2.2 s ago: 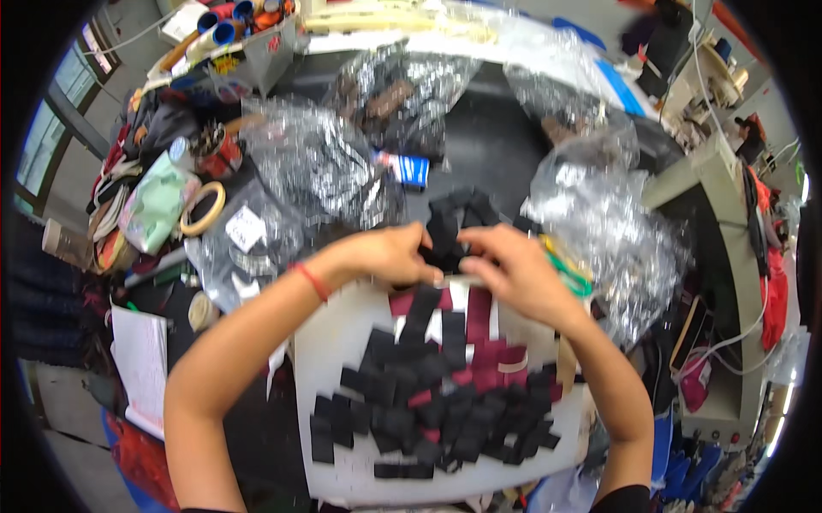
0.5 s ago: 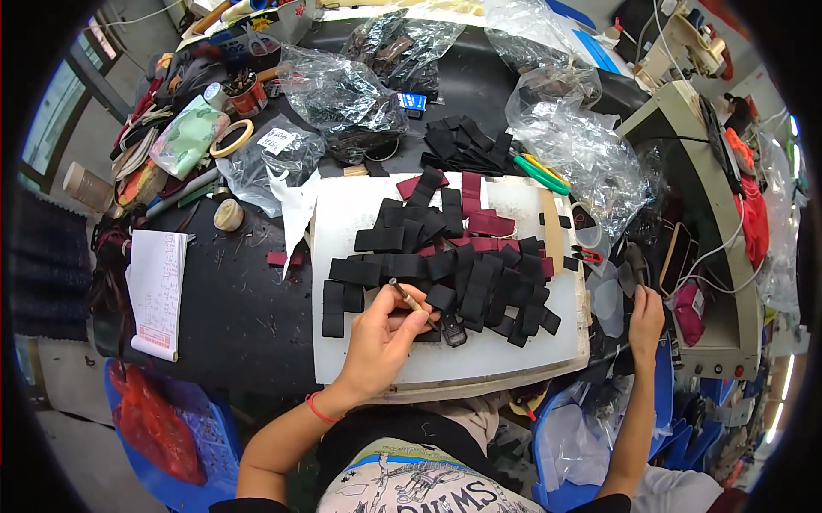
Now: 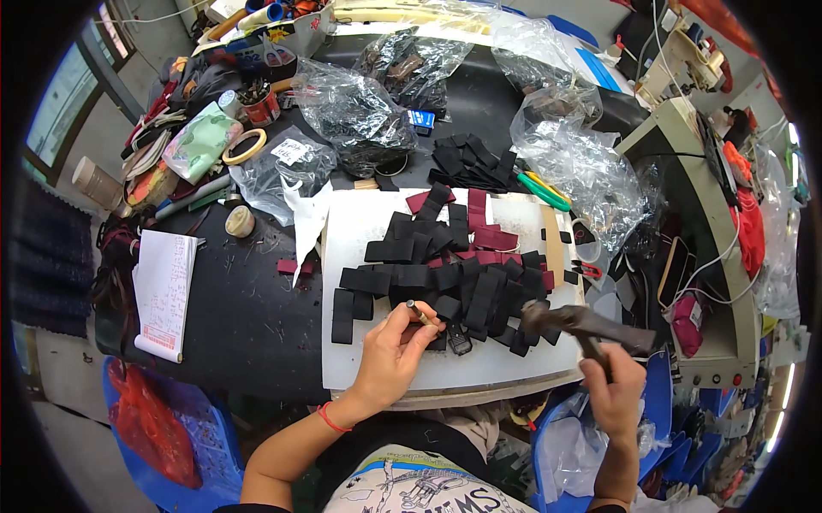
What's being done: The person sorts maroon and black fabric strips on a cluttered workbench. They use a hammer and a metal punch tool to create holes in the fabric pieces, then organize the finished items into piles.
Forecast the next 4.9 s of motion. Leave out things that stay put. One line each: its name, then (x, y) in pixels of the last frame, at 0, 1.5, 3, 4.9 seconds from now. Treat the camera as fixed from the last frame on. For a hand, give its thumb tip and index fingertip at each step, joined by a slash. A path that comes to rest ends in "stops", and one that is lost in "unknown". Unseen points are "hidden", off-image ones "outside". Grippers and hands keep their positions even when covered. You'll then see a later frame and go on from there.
hammer with wooden handle: (587, 339) (586, 316) (548, 339) (455, 348)
metal hole punch: (421, 315) (428, 310) (436, 320) (369, 303)
left hand: (430, 327)/(433, 317) (444, 325)/(438, 314) (440, 336)/(442, 325) (389, 315)/(384, 306)
right hand: (586, 362)/(591, 353) (575, 344)/(569, 342) (549, 359)/(560, 346) (471, 372)/(505, 362)

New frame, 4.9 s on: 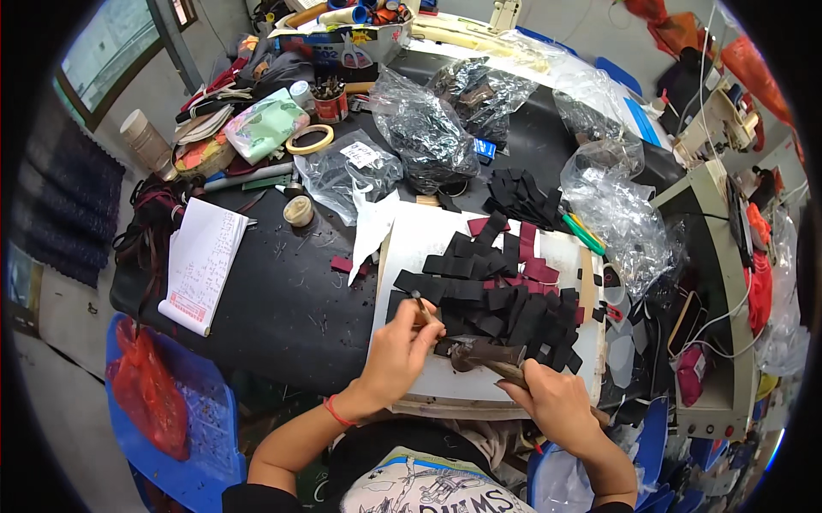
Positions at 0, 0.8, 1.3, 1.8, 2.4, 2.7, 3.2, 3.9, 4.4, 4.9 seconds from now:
hammer with wooden handle: (496, 363) (532, 334) (609, 288) (608, 311) stops
metal hole punch: (424, 310) (449, 317) (334, 278) (329, 293) stops
black plastic buckle: (501, 361) (501, 361) (501, 361) (485, 362) (464, 362) (468, 361) (469, 358) (496, 357) (473, 355) (469, 352)
black fabric strip: (443, 348) (443, 348) (443, 348) (453, 344) (464, 340) (467, 348) (467, 354) (486, 349) (469, 351) (466, 347)
left hand: (436, 326)/(432, 316) (446, 338)/(439, 326) (360, 310)/(358, 294) (455, 365)/(471, 347) (452, 332)/(464, 326) (453, 348)/(460, 339) (463, 370)/(468, 344) (461, 378)/(469, 348) (459, 363)/(471, 343) (462, 371)/(461, 327)
right hand: (502, 387)/(533, 383) (535, 356)/(556, 342) (594, 318)/(601, 305) (500, 361)/(502, 327) (466, 371)/(473, 353) (468, 370)/(476, 356) (473, 368)/(475, 356) (489, 369)/(499, 354) (471, 372)/(480, 357) (473, 359)/(481, 347)

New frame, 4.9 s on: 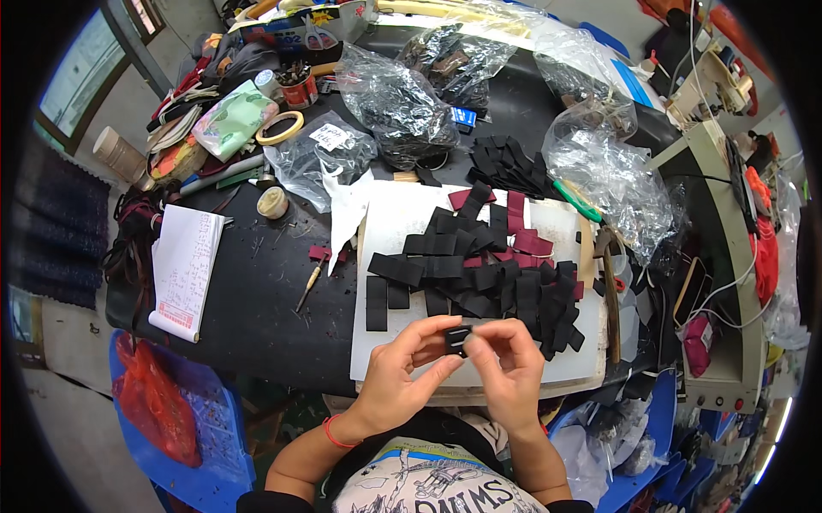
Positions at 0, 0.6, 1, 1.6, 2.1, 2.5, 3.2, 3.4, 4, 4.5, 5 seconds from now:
black plastic buckle: (459, 339) (448, 325) (442, 330) (436, 339) (432, 346) (428, 353) (414, 317) (440, 342) (436, 363) (429, 372) (392, 339)
black fabric strip: (457, 332) (442, 308) (441, 325) (458, 348) (440, 339) (426, 348) (407, 309) (444, 332) (421, 362) (415, 367) (383, 339)
left hand: (454, 358)/(450, 311) (449, 348)/(433, 292) (443, 333)/(461, 323) (457, 357)/(460, 349) (434, 359)/(439, 333) (419, 360)/(427, 326) (425, 338)/(442, 319) (424, 362)/(444, 351) (414, 370)/(429, 354) (412, 371)/(424, 355) (360, 339)/(367, 322)
right hand: (465, 344)/(473, 332) (463, 348)/(466, 328) (465, 350)/(471, 340) (467, 342)/(469, 335) (459, 333)/(467, 339) (441, 355)/(453, 353) (432, 364)/(438, 339) (460, 349)/(464, 315) (456, 359)/(449, 341) (450, 368)/(436, 358) (449, 357)/(452, 333)

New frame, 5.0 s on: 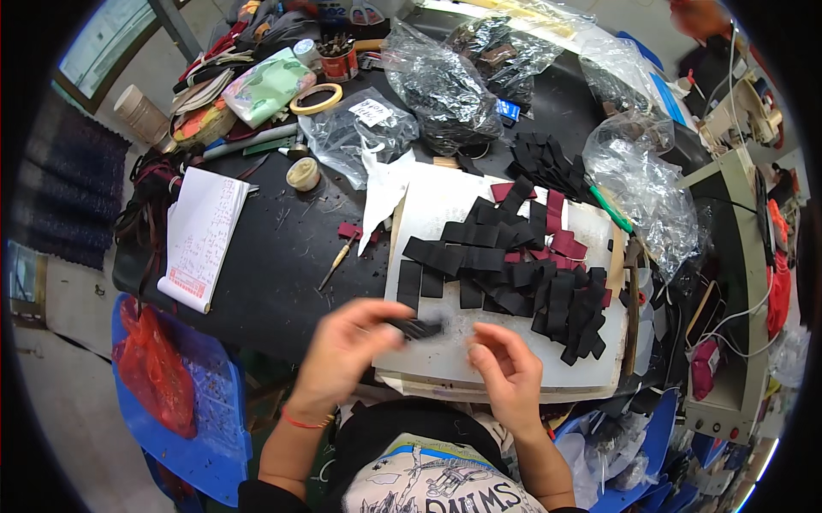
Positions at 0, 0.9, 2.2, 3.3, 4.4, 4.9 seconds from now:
hammer with wooden handle: (633, 294) (633, 294) (633, 294) (633, 294) (657, 288) (637, 318)
metal hole punch: (337, 264) (337, 264) (337, 264) (311, 225) (452, 284) (501, 308)
black plastic buckle: (417, 330) (280, 263) stops
black fabric strip: (408, 328) (274, 271) stops
pile of black and maroon strips: (511, 263) (572, 214) (554, 193) stops
black fabric strip: hidden hidden (488, 246) (476, 276) stops
left hand: (384, 327)/(392, 309) (490, 247)/(519, 211) (449, 259)/(461, 252) (312, 238)/(298, 219) (458, 296)/(460, 283) (473, 318)/(487, 294)
right hand: (474, 352)/(480, 328) (487, 327)/(519, 269) (542, 328)/(531, 308) (515, 294)/(515, 268) (640, 340)/(639, 349) (592, 364)/(610, 358)

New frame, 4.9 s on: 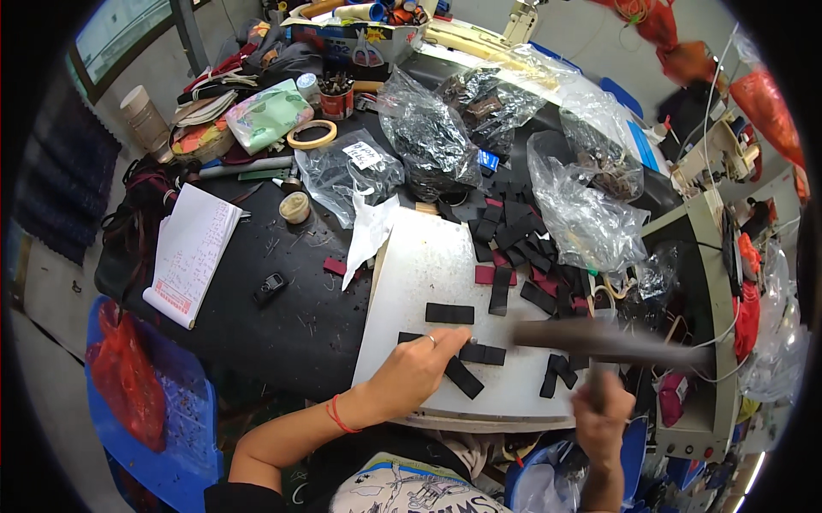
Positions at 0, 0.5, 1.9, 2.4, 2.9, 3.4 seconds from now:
hammer with wooden handle: (597, 350) (536, 340) (474, 355) (657, 299) (490, 349) (560, 319)
metal hole punch: (470, 341) (433, 318) (389, 317) (387, 313) (384, 309) (422, 338)
left hand: (445, 350)/(458, 329) (437, 335)/(437, 324) (398, 332)/(397, 318) (406, 344)/(415, 328) (395, 325)/(394, 308) (410, 347)/(410, 336)
right hand: (555, 392)/(572, 386) (542, 391)/(558, 387) (506, 395)/(537, 390) (570, 369)/(583, 367) (515, 392)/(538, 389) (531, 378)/(556, 375)

